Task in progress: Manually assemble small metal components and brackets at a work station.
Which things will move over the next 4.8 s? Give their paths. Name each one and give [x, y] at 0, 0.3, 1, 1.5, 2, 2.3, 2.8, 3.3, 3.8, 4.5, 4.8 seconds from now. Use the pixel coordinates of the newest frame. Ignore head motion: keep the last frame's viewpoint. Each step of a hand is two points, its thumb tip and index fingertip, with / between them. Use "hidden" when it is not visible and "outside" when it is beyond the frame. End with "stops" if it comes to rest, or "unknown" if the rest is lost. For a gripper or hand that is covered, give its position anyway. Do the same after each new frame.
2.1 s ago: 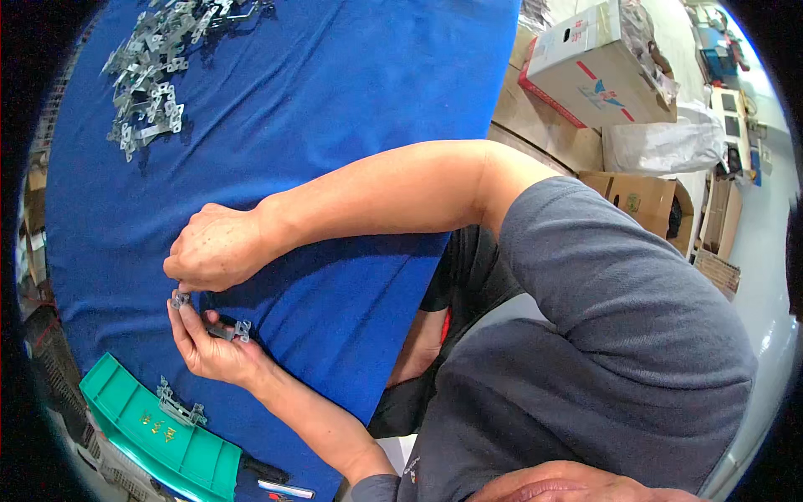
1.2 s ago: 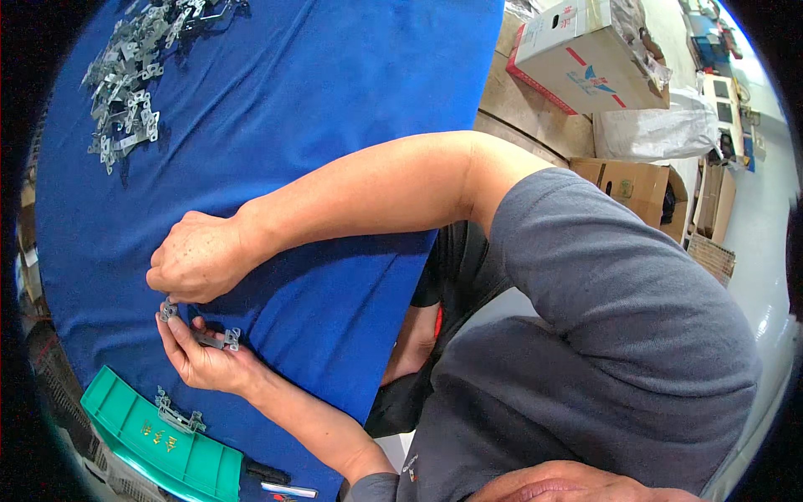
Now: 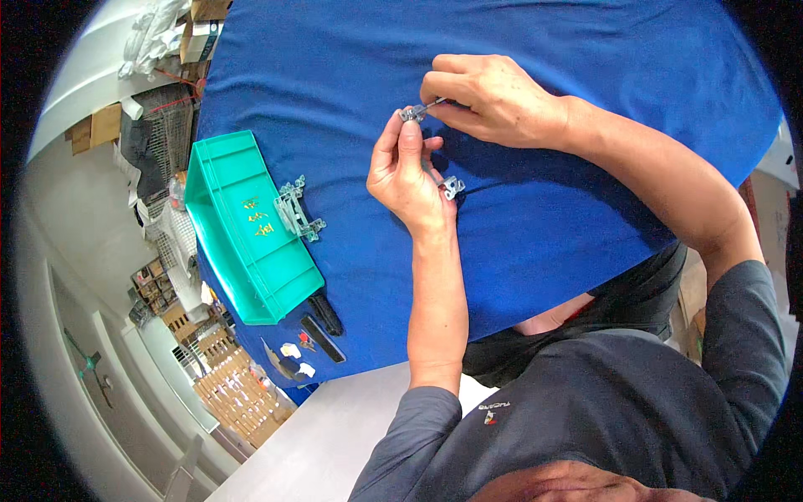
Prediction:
right hand: [438, 110]/[442, 98] [437, 110]/[442, 98] [442, 122]/[448, 111] [440, 117]/[447, 106] [442, 118]/[450, 107] [444, 114]/[449, 104] [439, 114]/[448, 103] [435, 110]/[460, 100] [432, 106]/[453, 95] stops

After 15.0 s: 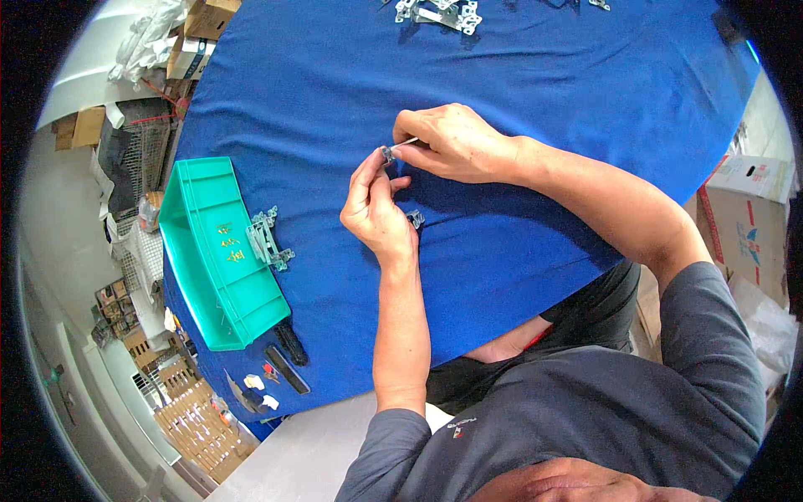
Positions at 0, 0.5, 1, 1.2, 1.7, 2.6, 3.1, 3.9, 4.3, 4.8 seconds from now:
gray metal bracket with hinged ends: [397, 190] [400, 187] [397, 188] [392, 192] [383, 178] [372, 157] [412, 192] [394, 191] stops
thin metal pin tool: [405, 142] [408, 137] [406, 133] [408, 135] [404, 136] [400, 127] [387, 157] [403, 142] [400, 141] [408, 139]
left hand: [379, 169]/[376, 149] [382, 166]/[379, 146] [379, 167]/[375, 146] [375, 167]/[371, 147] [359, 168]/[350, 160] [317, 188]/[339, 158] [415, 178]/[395, 134] [377, 168]/[368, 144] [381, 166]/[374, 144] [382, 167]/[375, 145]
right hand: [396, 155]/[412, 142] [402, 149]/[413, 137] [404, 142]/[412, 131] [404, 143]/[412, 133] [401, 146]/[411, 135] [401, 140]/[406, 127] [401, 163]/[395, 148] [409, 148]/[412, 139] [407, 147]/[411, 136] [405, 145]/[418, 134]

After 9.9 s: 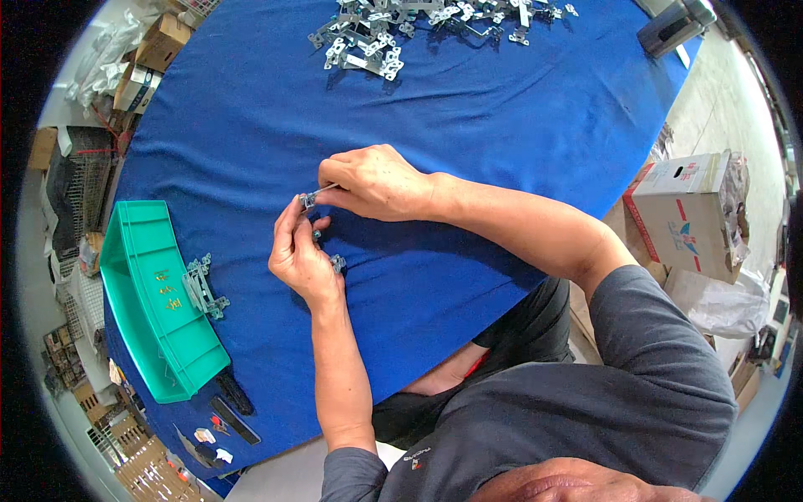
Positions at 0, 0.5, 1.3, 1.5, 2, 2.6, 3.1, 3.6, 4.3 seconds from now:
gray metal bracket with hinged ends: [317, 235] [316, 234] [315, 234] [317, 233] [323, 230] [322, 232] [327, 230] [337, 222] [334, 195]
thin metal pin tool: [326, 187] [326, 186] [327, 185] [329, 184] [335, 181] [331, 184] hidden hidden [334, 140]
left hand: [302, 216]/[300, 196] [300, 216]/[298, 196] [299, 216]/[296, 196] [301, 215]/[297, 195] [305, 212]/[300, 191] [306, 212]/[302, 191] [310, 210]/[307, 189] [317, 204]/[320, 182] [308, 187]/[312, 164]
right hand: [322, 198]/[339, 185] [325, 197]/[338, 182] [320, 197]/[333, 181] [325, 195]/[337, 179] [327, 194]/[335, 177] [329, 192]/[334, 179] [330, 192]/[338, 181] [332, 185]/[355, 176] [333, 146]/[339, 137]

